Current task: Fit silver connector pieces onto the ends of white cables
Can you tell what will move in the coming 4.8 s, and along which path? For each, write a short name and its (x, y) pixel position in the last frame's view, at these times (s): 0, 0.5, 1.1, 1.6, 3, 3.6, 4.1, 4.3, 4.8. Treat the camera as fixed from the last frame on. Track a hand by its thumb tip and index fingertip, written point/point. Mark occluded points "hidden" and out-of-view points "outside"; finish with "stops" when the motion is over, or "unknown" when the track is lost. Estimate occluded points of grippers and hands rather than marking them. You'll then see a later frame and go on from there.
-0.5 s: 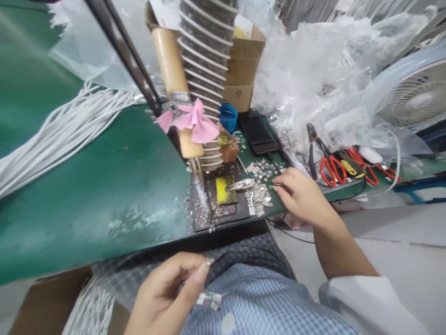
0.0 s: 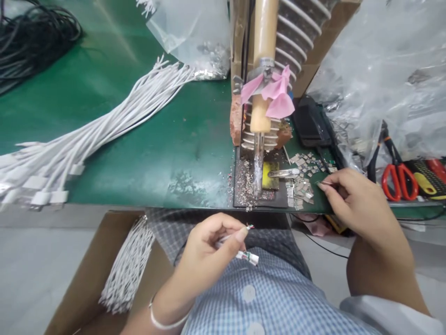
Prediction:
bunch of white cables: (238, 251) (246, 253) (240, 242) (241, 244) (242, 231) stops
small silver connector piece: (320, 184) (257, 230) (251, 228) (254, 220) (259, 202) (257, 203) stops
thin solder wire: hidden hidden hidden (258, 227) (263, 209) stops
left hand: (245, 233)/(245, 238) (253, 236)/(254, 238) (245, 226)/(247, 227) (245, 224)/(247, 226) (250, 208)/(248, 213) (251, 212)/(249, 217) stops
right hand: (326, 185)/(326, 190) (260, 240)/(256, 242) (261, 238)/(264, 244) (271, 235)/(268, 240) (273, 219)/(271, 225) stops

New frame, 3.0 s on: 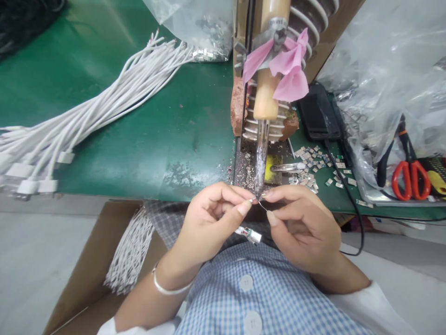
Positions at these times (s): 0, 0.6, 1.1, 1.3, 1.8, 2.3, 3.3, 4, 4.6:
bunch of white cables: (240, 230) (240, 233) (238, 230) (237, 230) (238, 232) (240, 232) (241, 237) (240, 242) (238, 242)
small silver connector piece: (259, 198) (257, 200) (257, 201) (257, 200) (258, 202) (259, 201) (260, 206) (261, 222) (264, 229)
left hand: (250, 204)/(247, 211) (250, 209)/(248, 215) (251, 206)/(249, 212) (251, 205)/(249, 212) (251, 208)/(248, 215) (253, 207)/(248, 214) (254, 213)/(248, 219) (252, 228)/(256, 237) (254, 234)/(257, 241)
right hand: (273, 217)/(272, 224) (270, 220)/(271, 227) (271, 216)/(273, 225) (271, 215)/(273, 225) (271, 218)/(272, 226) (270, 215)/(271, 223) (272, 220)/(271, 227) (279, 226)/(262, 223) (273, 226)/(261, 230)

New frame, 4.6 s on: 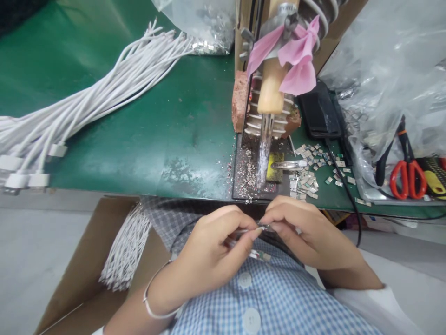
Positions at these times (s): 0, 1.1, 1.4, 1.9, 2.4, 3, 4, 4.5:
bunch of white cables: (238, 239) (246, 235) (247, 231) (246, 231) (246, 235) (246, 231) (246, 231) (246, 239)
small silver connector piece: (265, 226) (261, 204) (262, 199) (262, 198) (261, 201) (261, 198) (262, 198) (261, 204)
left hand: (254, 231)/(257, 238) (250, 217)/(258, 214) (248, 214)/(258, 210) (249, 212)/(258, 208) (248, 214)/(257, 212) (249, 210)/(258, 209) (250, 214)/(257, 206) (249, 219)/(256, 213)
right hand: (273, 223)/(262, 227) (273, 217)/(271, 222) (272, 214)/(272, 221) (272, 212)/(271, 220) (271, 215)/(270, 224) (271, 213)/(270, 220) (270, 210)/(270, 219) (272, 216)/(271, 227)

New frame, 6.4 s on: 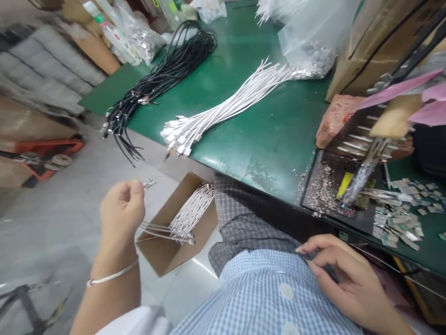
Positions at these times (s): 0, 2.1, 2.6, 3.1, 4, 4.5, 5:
bunch of white cables: hidden hidden (210, 110) outside (164, 60) (172, 89) (191, 101)
left hand: (138, 184)/(140, 195) (218, 125)/(209, 114) (206, 114)/(201, 110) outside (210, 79)/(207, 93) (212, 95)/(215, 121) (233, 115)/(224, 122)

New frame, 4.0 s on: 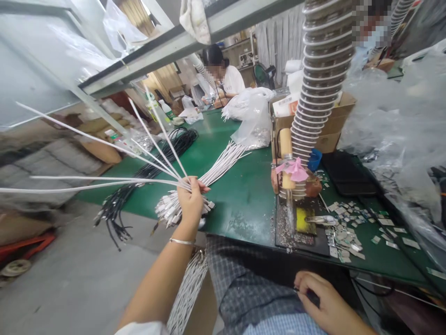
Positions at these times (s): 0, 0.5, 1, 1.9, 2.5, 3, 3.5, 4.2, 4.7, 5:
bunch of white cables: (167, 173) (171, 186) (183, 188) (204, 262) (192, 279) (162, 292) (224, 293) (246, 276) (243, 269) (242, 267)
yellow sponge with metal clip: (308, 221) (308, 221) (308, 221) (308, 221) (308, 221) (308, 221) (308, 221) (321, 218) (311, 238) (306, 223)
left hand: (195, 174)/(194, 181) (196, 183)/(201, 195) (213, 189)/(208, 194) (214, 252)/(229, 264) (180, 245)/(184, 256) (107, 258)/(120, 260) (239, 288)/(246, 301) (254, 275)/(266, 291) (255, 269)/(260, 276) (254, 268)/(258, 280)
right hand: (302, 293)/(304, 300) (298, 296)/(299, 303) (296, 294)/(296, 301) (249, 290)/(255, 289) (255, 332)/(259, 330) outside/(257, 316) (330, 311)/(319, 321) (343, 227)/(344, 226) (335, 254)/(328, 245) (328, 232)/(323, 230)

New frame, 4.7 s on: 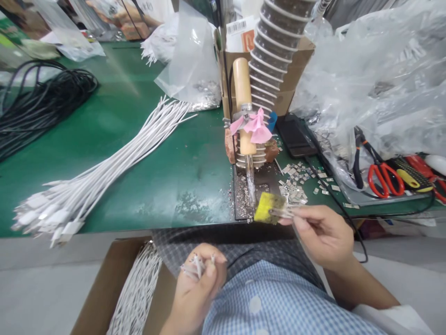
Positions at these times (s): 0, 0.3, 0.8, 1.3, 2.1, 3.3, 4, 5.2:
bunch of white cables: (197, 269) (194, 269) (187, 275) (192, 269) (228, 257) (243, 258) (245, 257) (230, 252)
yellow sponge with metal clip: (271, 209) (267, 196) (267, 201) (269, 202) (266, 182) stops
left hand: (212, 264)/(219, 267) (211, 264)/(218, 273) (207, 271)/(214, 275) (213, 264)/(221, 270) (246, 252)/(249, 260) (262, 254)/(261, 268) (259, 252)/(259, 256) (248, 249)/(246, 256)
right hand: (292, 220)/(288, 213) (291, 202)/(283, 199) (295, 204)/(285, 203) (293, 214)/(288, 207) (284, 218)/(276, 210) (280, 237)/(284, 249) (271, 253)/(274, 266) (347, 195)/(337, 199)

